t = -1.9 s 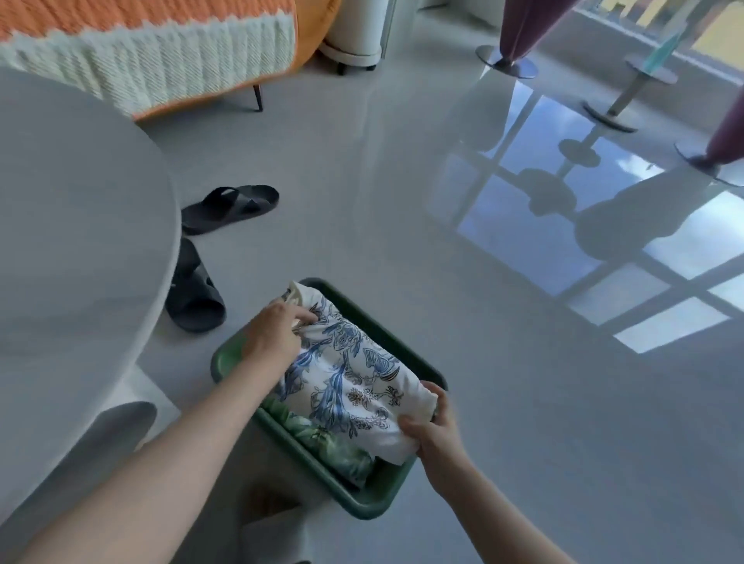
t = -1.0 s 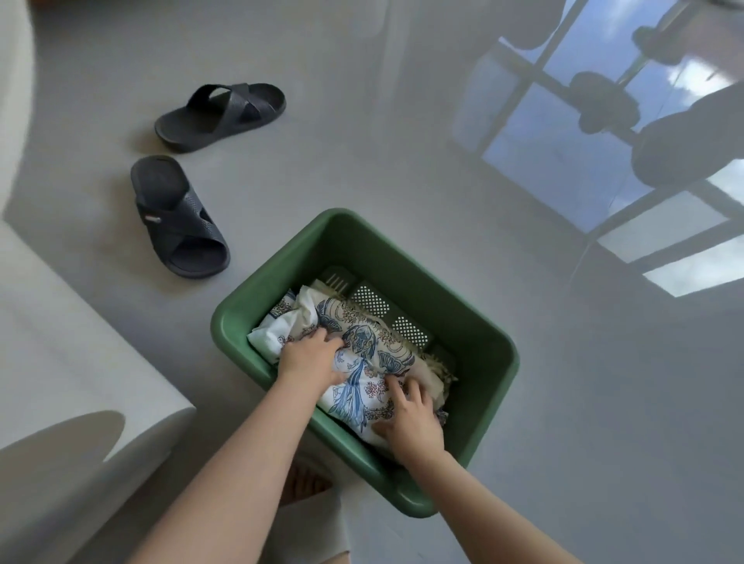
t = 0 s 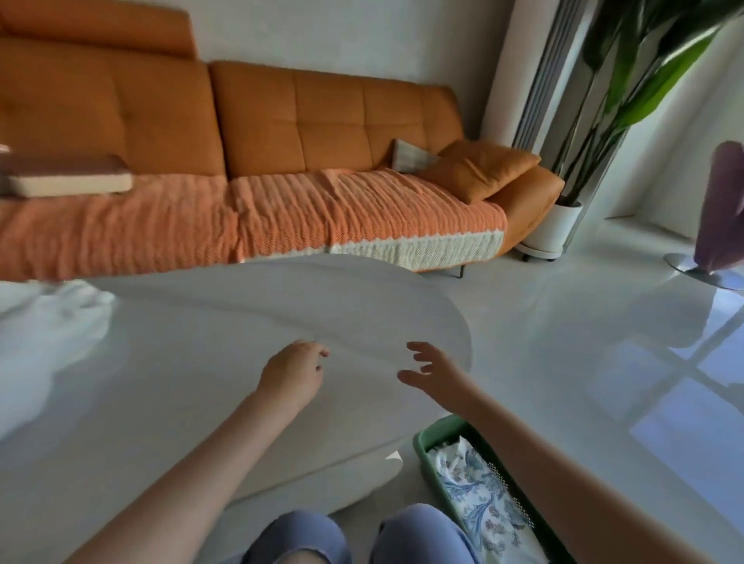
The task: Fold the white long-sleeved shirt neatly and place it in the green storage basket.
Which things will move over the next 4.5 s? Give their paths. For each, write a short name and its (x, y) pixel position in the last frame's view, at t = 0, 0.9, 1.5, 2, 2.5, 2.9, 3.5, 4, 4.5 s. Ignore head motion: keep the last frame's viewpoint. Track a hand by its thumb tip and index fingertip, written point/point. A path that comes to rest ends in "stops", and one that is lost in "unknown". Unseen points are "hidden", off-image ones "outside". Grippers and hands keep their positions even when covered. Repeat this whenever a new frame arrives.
white long-sleeved shirt: (46, 343) outside (130, 363) (172, 354) (183, 369) (183, 366) (190, 369) (198, 373) (197, 371)
left hand: (316, 361)/(327, 346) outside (80, 415)/(85, 381) (175, 407)/(177, 410) (165, 418)/(178, 393) (168, 407)/(176, 392) (153, 432)/(170, 386) (165, 426)/(201, 395) (170, 414)/(179, 394)
right hand: (396, 374)/(406, 345) (66, 436)/(89, 396) (239, 339)/(251, 321) (263, 307)/(270, 327) (270, 317)/(283, 293) (265, 282)/(265, 292) (274, 362)/(289, 325) (303, 279)/(300, 296) (270, 342)/(270, 332)

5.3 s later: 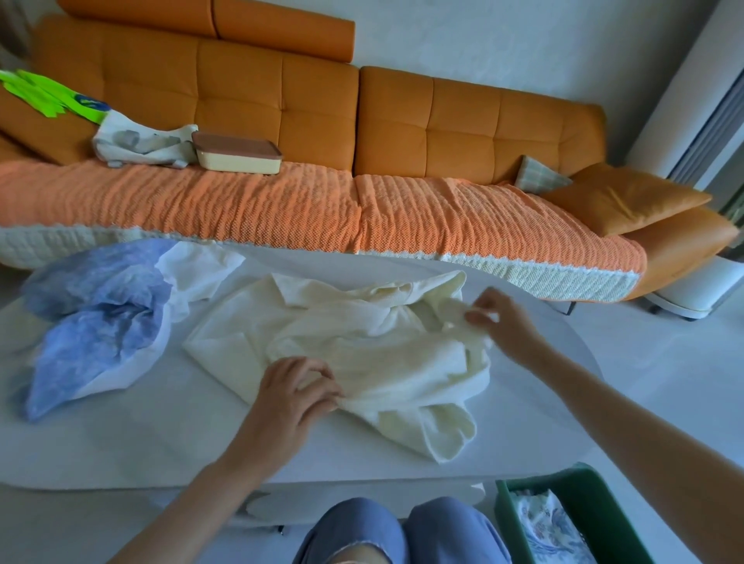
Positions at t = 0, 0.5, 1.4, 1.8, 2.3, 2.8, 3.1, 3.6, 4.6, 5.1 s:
white long-sleeved shirt: (360, 349) (350, 361) (339, 383) (338, 390) (362, 360) (352, 359) (364, 358) (367, 362) (356, 383) (380, 381)
left hand: (336, 397)/(339, 397) (354, 439)/(353, 386) (310, 406)/(318, 389) (308, 426)/(287, 402) (295, 323)/(316, 303) (350, 376)/(336, 365) (383, 376)/(408, 373) (347, 324)/(338, 304) (336, 316)/(325, 321) (290, 282)/(287, 303)
right hand: (467, 315)/(472, 313) (389, 373)/(418, 360) (368, 381)/(378, 342) (385, 320)/(392, 321) (481, 378)/(489, 319) (408, 329)/(405, 302) (376, 315)/(347, 309) (401, 389)/(395, 359) (430, 323)/(443, 321) (495, 300)/(507, 304)

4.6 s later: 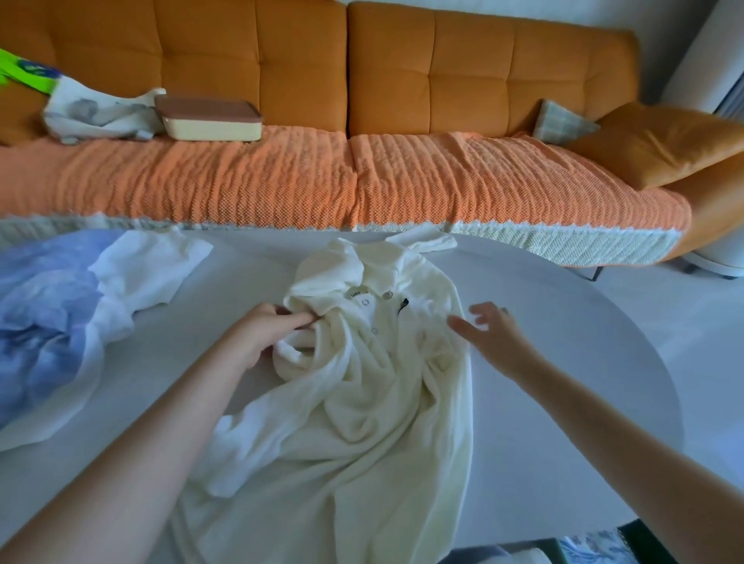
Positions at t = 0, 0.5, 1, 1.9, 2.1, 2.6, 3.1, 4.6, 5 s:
white long-sleeved shirt: (355, 401) (384, 398) (383, 397) (371, 393) (375, 391) (376, 397) (373, 392) (388, 375) (389, 369)
left hand: (324, 318)/(311, 324) (259, 280)/(261, 305) (260, 330)/(274, 288) (258, 297)/(224, 246) (264, 298)/(248, 271) (224, 281)/(223, 275) (259, 303)/(254, 327) (296, 309)/(289, 288) (341, 356)/(325, 350)
right hand: (445, 320)/(461, 313) (528, 284)/(543, 288) (383, 311)/(365, 282) (335, 221)/(400, 191) (345, 285)/(366, 242) (302, 411)/(290, 396) (333, 317)/(326, 269) (451, 338)/(445, 300) (438, 320)/(433, 293)

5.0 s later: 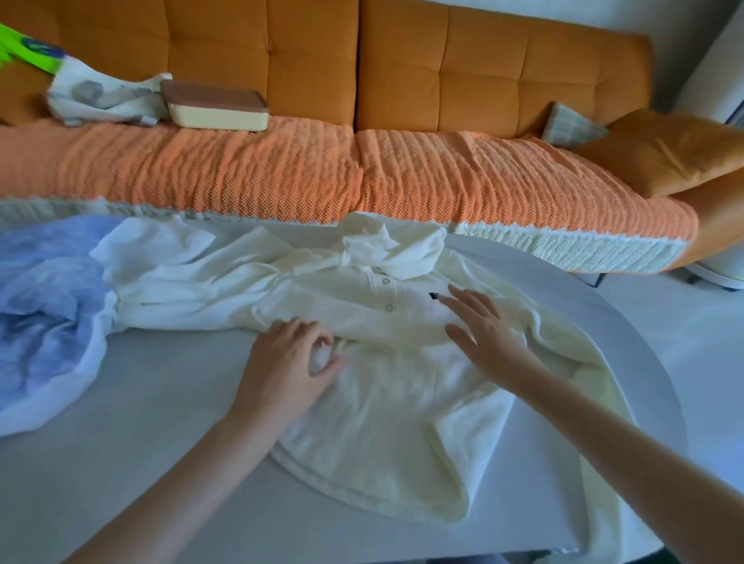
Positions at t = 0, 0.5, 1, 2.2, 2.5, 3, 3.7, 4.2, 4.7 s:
white long-sleeved shirt: (389, 372) (393, 409) (395, 420) (383, 371) (381, 367) (379, 355) (383, 357) (381, 372) (374, 367)
left hand: (342, 357)/(325, 349) (235, 401)/(240, 417) (343, 389)/(328, 347) (356, 330)/(341, 305) (355, 332)/(339, 327) (355, 349)/(340, 319) (354, 345)/(341, 319) (349, 347)/(330, 323) (545, 418)/(512, 364)
right hand: (442, 323)/(438, 296) (497, 446)/(532, 445) (443, 398)/(448, 348) (364, 212)/(356, 196) (435, 240)/(434, 238) (415, 174)/(412, 167) (441, 217)/(441, 224) (432, 303)/(427, 282) (581, 366)/(618, 374)

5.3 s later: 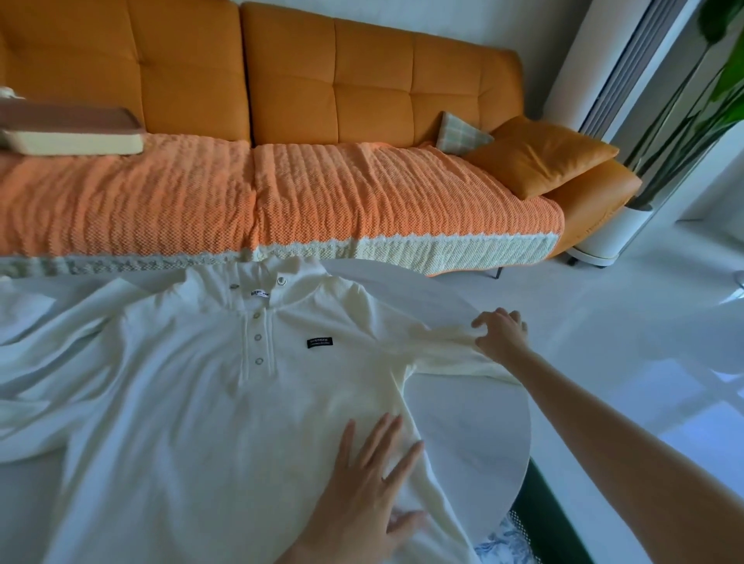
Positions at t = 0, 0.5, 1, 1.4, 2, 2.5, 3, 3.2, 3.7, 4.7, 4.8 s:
white long-sleeved shirt: (256, 424) (252, 439) (252, 456) (252, 486) (240, 504) (239, 489) (237, 485) (234, 480) (232, 478) (260, 457) (257, 456)
left hand: (423, 517)/(412, 450) outside/(386, 510) outside/(345, 548) outside outside outside (21, 404)/(5, 418) outside outside (163, 509)/(191, 481) (178, 476)/(204, 456)
right hand: (484, 338)/(474, 322) (401, 370)/(417, 392) (403, 382)/(426, 401) (434, 511)/(441, 488) (411, 470)/(438, 479) (363, 467)/(376, 427) (132, 537)/(129, 472) (143, 539)/(136, 474) (155, 540)/(139, 472) (153, 415)/(201, 353) (174, 398)/(194, 368)

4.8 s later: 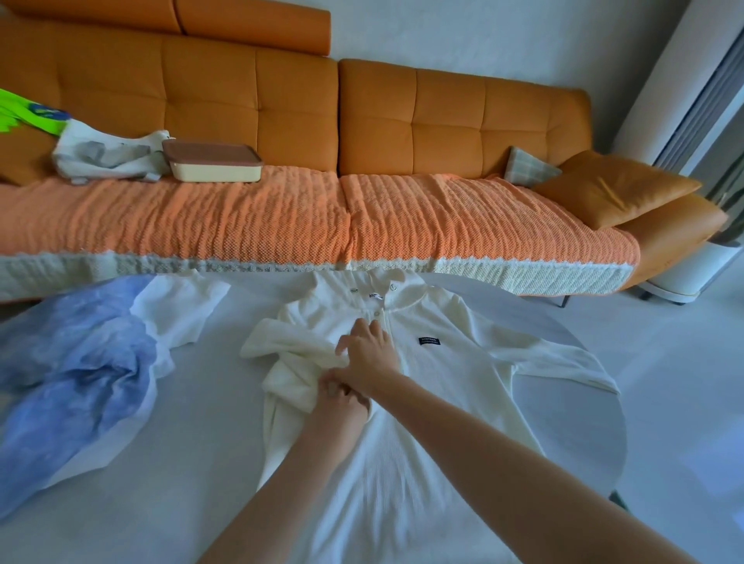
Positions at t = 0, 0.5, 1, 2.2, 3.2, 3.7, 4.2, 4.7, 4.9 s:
white long-sleeved shirt: (389, 419) (382, 415) (382, 409) (376, 405) (378, 405) (377, 404) (378, 410) (382, 399) (377, 401)
left hand: (333, 424)/(346, 415) (324, 379)/(308, 350) (271, 348)/(268, 347) (234, 367)/(219, 335) (269, 365)/(272, 365) (202, 301)/(220, 290) (59, 325)/(41, 344) (13, 355)/outside (18, 357)/(16, 350)
right hand: (330, 364)/(339, 345) (431, 352)/(426, 347) (427, 358)/(425, 333) (440, 333)/(439, 332) (432, 344)/(445, 336) (213, 266)/(211, 270) (284, 321)/(264, 309) (276, 304)/(280, 301) (259, 310)/(259, 300)

